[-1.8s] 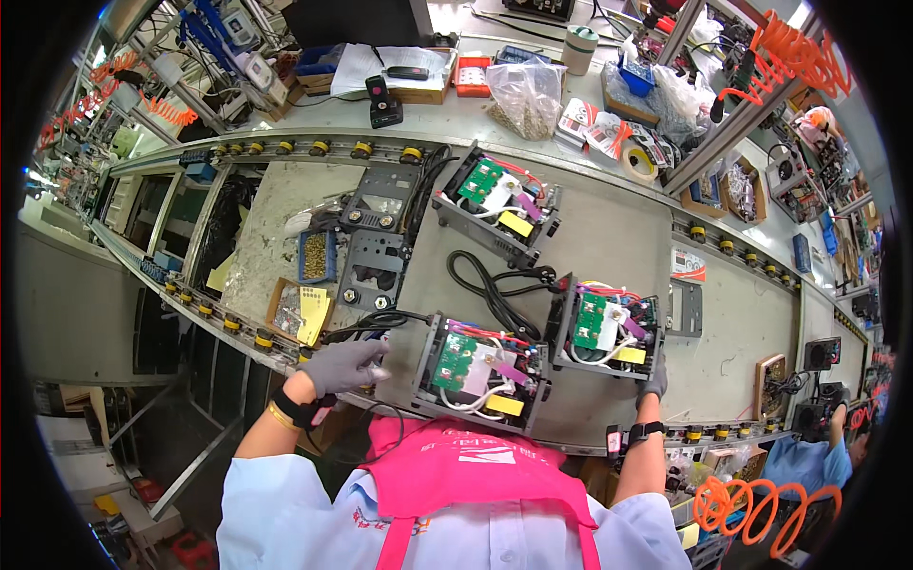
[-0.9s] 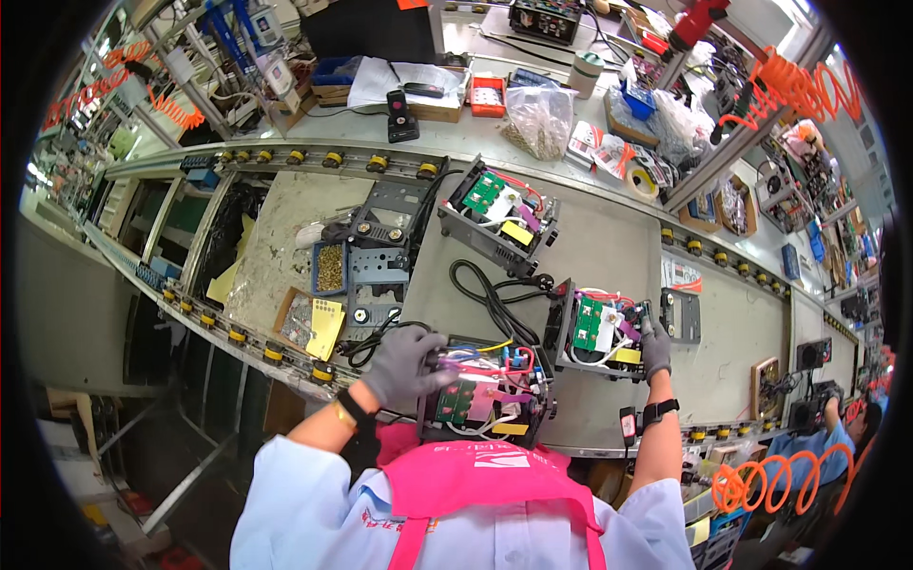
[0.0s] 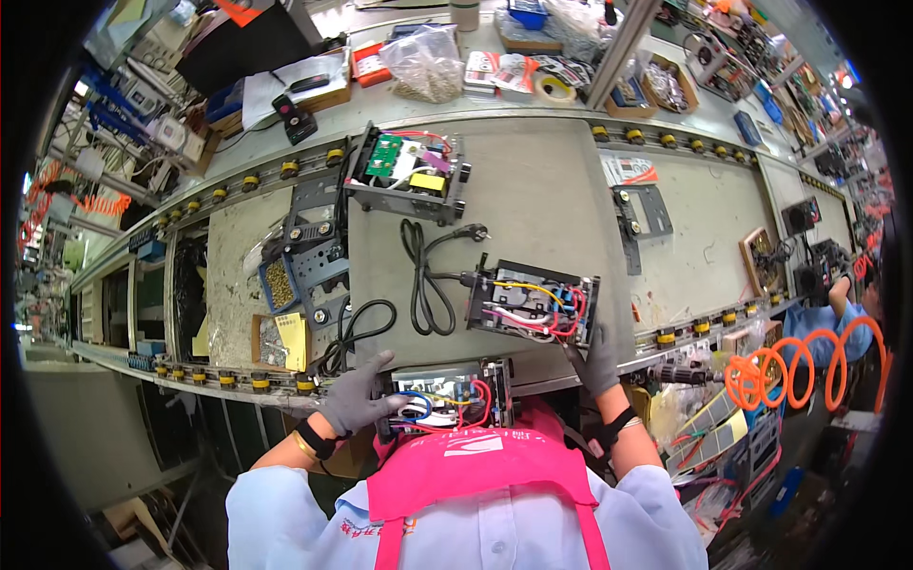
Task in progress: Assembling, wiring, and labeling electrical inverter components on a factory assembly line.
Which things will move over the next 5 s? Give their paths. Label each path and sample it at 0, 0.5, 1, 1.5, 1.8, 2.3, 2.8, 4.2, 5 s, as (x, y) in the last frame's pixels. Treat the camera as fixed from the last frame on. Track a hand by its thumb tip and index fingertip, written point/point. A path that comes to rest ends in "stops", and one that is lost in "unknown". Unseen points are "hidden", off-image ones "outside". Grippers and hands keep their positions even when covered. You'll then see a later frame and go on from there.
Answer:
open inverter unit with black power cord: (447, 398) (465, 378) (463, 372) (463, 372) (463, 372) (463, 372) (463, 372) (464, 342) (490, 351)
open inverter unit with black power cord: (534, 304) (513, 286) stops
open inverter unit with black power cord: (408, 172) (408, 172) (411, 171) (418, 186) (472, 179) (524, 193) (520, 187) (486, 164) (486, 164)
left hand: (402, 403)/(384, 348) (420, 372)/(415, 336) (373, 165)/(361, 152) (384, 147)/(366, 140) (418, 162)/(404, 138) (468, 186)/(455, 145) (473, 224)/(472, 172) (433, 336)/(431, 322) (358, 318)/(345, 317)
right hand: (565, 347)/(596, 309) (559, 325)/(578, 280) (541, 203)/(545, 185) (454, 187)/(459, 190) (515, 175)/(515, 174) (579, 209)/(577, 187) (565, 212)/(573, 168) (534, 371)/(548, 331) (698, 447)/(702, 445)

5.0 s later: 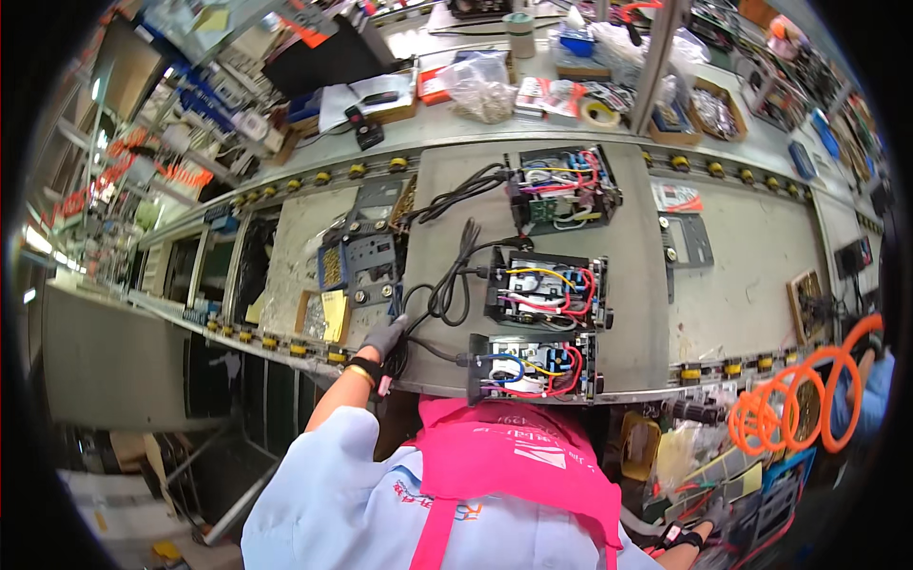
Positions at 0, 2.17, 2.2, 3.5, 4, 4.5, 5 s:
open inverter unit with black power cord: (532, 368) (496, 356) (499, 354) (533, 340) (534, 344) (532, 344) (526, 344)
red-handled screwdriver: hidden (686, 554) (672, 552) (468, 407) (516, 436) (510, 431) (535, 402)
left hand: (410, 316)/(398, 315) (451, 405)/(458, 366) (451, 405)/(458, 366) (451, 386)/(466, 381) (452, 388)/(469, 384) (460, 389)/(485, 369) (460, 393)/(484, 374)
right hand: (723, 499)/(727, 498) (687, 564)/(697, 559) (671, 562)/(683, 557) (467, 412)/(462, 401) (507, 437)/(507, 437) (503, 417)/(520, 414) (518, 385)/(536, 390)

